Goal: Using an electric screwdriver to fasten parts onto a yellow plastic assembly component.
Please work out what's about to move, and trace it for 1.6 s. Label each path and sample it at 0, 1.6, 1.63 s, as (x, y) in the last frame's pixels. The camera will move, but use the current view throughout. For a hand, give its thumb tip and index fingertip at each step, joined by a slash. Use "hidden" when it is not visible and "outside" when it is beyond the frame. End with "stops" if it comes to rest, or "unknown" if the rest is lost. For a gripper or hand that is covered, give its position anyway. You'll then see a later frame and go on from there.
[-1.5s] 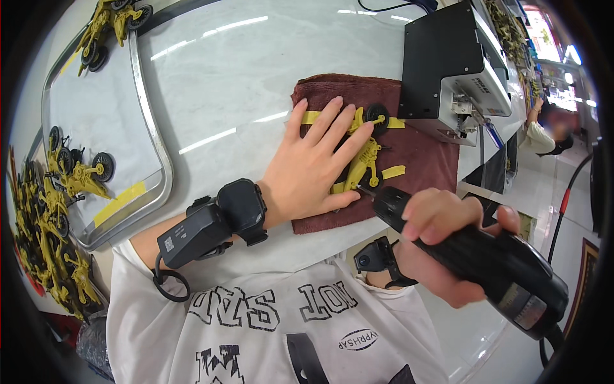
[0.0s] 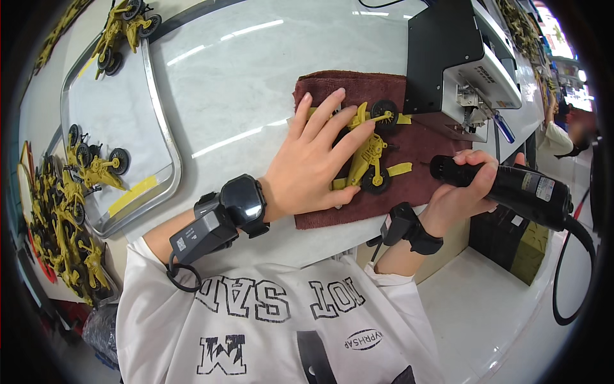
black electric screwdriver: (504, 186) (462, 263) (470, 260)
left hand: (349, 186)/(373, 126) (352, 197)/(370, 137) (356, 201)/(375, 143)
right hand: (492, 162)/(516, 153) (452, 274)/(499, 207) (474, 279)/(514, 215)

